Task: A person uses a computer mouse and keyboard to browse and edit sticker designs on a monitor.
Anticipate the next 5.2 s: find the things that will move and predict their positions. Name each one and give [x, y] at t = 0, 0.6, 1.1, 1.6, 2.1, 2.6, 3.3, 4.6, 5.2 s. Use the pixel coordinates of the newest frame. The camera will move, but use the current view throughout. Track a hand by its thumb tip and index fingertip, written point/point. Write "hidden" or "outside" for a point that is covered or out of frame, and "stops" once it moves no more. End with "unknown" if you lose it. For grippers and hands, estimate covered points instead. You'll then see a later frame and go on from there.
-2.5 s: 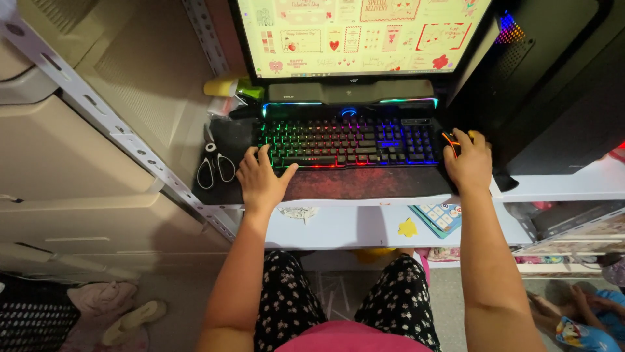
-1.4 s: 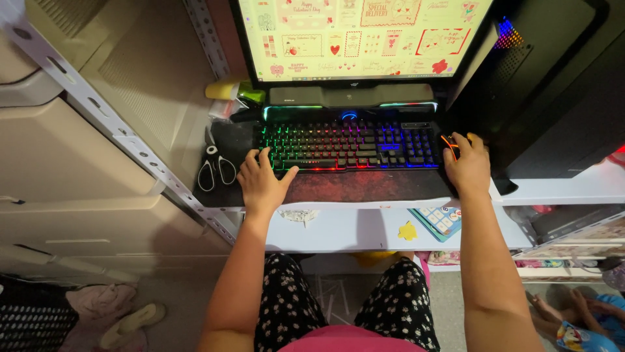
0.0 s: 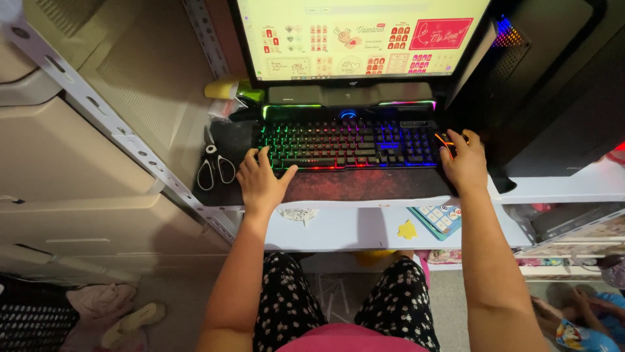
black LED gaming mouse: [453, 147] [450, 150] [436, 160] stops
left hand: [294, 169]/[266, 150] [300, 178]/[272, 144] [300, 171]/[283, 144] [299, 175]/[284, 147] [292, 168]/[272, 150] stops
right hand: [442, 147]/[450, 130] [439, 148]/[445, 130] [373, 157]/[378, 139] [322, 164]/[326, 156] [330, 162]/[329, 155] [309, 168]/[306, 164] [296, 184]/[295, 177] [323, 169]/[338, 147] [296, 191]/[297, 159]

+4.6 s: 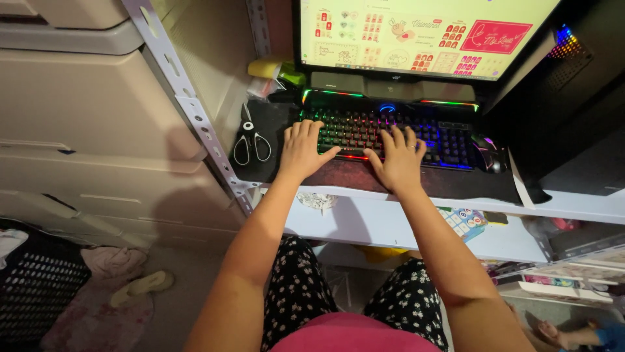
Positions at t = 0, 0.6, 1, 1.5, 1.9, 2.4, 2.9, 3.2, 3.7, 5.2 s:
left hand: [337, 150]/[321, 126] [337, 154]/[322, 129] [338, 154]/[323, 127] [341, 155]/[324, 125] [339, 156]/[322, 128] [338, 157]/[328, 137] [339, 157]/[326, 140] [338, 157]/[326, 142] [335, 149]/[319, 129] [314, 131]/[299, 122]
right hand: [365, 152]/[383, 132] [338, 169]/[343, 138] [349, 151]/[372, 118] [347, 155]/[363, 133] [359, 145]/[371, 132] [342, 153]/[358, 127] [371, 144]/[392, 125] [378, 143]/[399, 128] [437, 146]/[476, 121] [477, 148]/[491, 136]

